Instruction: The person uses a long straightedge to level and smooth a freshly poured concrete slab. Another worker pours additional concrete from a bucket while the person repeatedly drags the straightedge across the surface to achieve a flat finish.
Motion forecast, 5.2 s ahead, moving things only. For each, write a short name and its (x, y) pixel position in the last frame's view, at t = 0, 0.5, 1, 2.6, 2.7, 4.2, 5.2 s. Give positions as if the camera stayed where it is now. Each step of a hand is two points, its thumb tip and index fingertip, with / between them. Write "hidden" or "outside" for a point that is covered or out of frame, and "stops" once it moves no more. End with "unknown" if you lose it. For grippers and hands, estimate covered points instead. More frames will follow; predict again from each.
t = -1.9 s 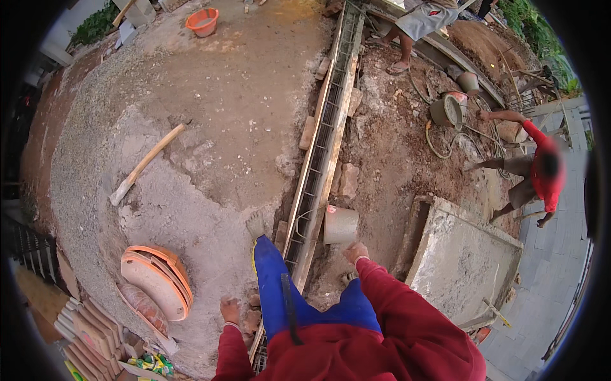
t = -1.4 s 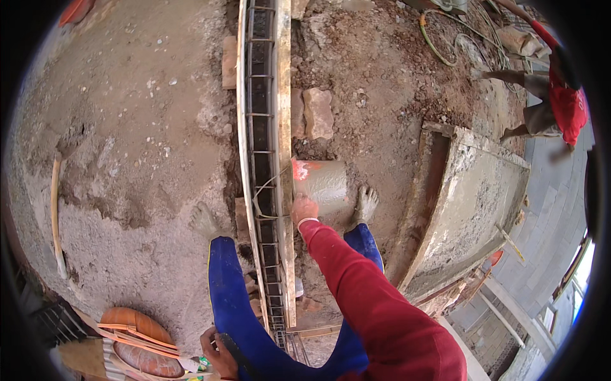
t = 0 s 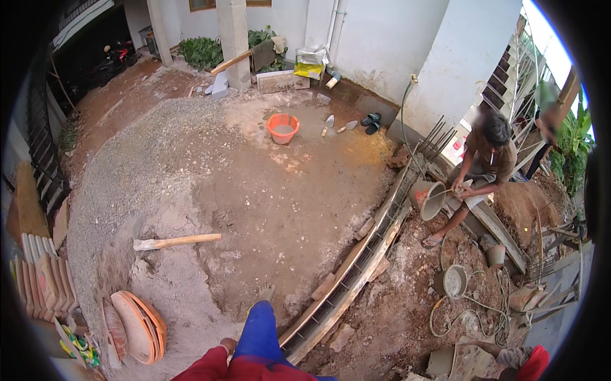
orange plastic bucket: (283, 128) (283, 128) (283, 128) (293, 112) (298, 110) (291, 363) hidden
left hand: (239, 331)/(240, 334) (232, 220)/(234, 221) (226, 183)/(227, 185) (291, 111)/(285, 111) (294, 108)/(287, 106) outside/(306, 377) unknown
right hand: (338, 367)/(337, 368) (365, 275)/(361, 279) (319, 165)/(321, 168) (269, 153)/(271, 162) (270, 153)/(273, 168) (250, 337)/(253, 336) outside

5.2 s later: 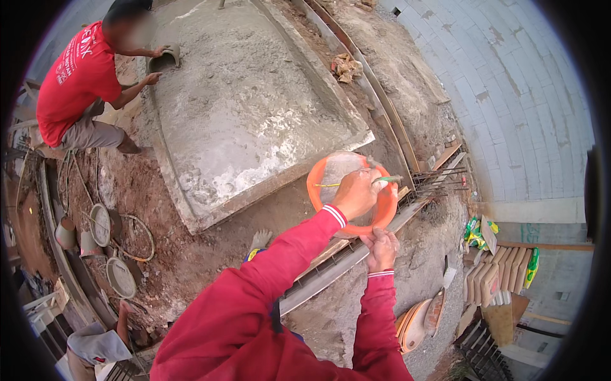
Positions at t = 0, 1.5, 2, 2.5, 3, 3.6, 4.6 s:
orange plastic bucket: (351, 193) outside outside (255, 371) (256, 359) (267, 372) (267, 372)
left hand: (383, 184)/(377, 185) outside (341, 352)/(343, 348) (361, 356)/(360, 353) outside/(365, 378) outside outside
right hand: (377, 227)/(377, 227) outside outside (256, 376)/(255, 373) (273, 361)/(267, 361) (274, 354)/(271, 352) outside

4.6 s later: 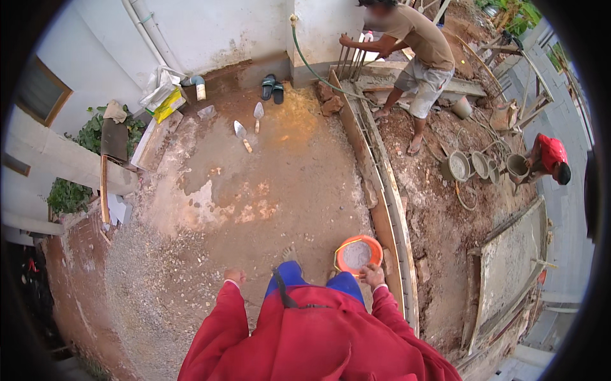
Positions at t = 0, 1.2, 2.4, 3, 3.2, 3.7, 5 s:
left hand: (238, 265)/(240, 267) (219, 262)/(217, 267) (224, 170)/(224, 172) (264, 159)/(262, 161) (280, 163)/(279, 164) (277, 167)/(276, 170) (352, 163)/(349, 166)
right hand: (362, 268)/(361, 267) (325, 275)/(329, 279) (330, 266)/(327, 270) (315, 264)/(312, 266) (319, 261)/(317, 261) (335, 256)/(333, 257) (379, 268)/(376, 267)

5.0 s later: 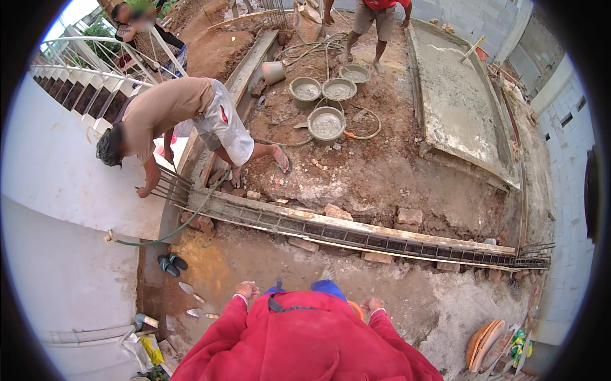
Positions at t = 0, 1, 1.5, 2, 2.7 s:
left hand: (253, 281)/(255, 283) (250, 274)/(253, 276) (248, 267)/(250, 269) (259, 250)/(260, 252) (301, 193)/(299, 197)
right hand: (368, 297)/(365, 298) (357, 290)/(354, 291) (354, 300)/(351, 303) (376, 285)/(373, 286) (373, 256)/(371, 258)

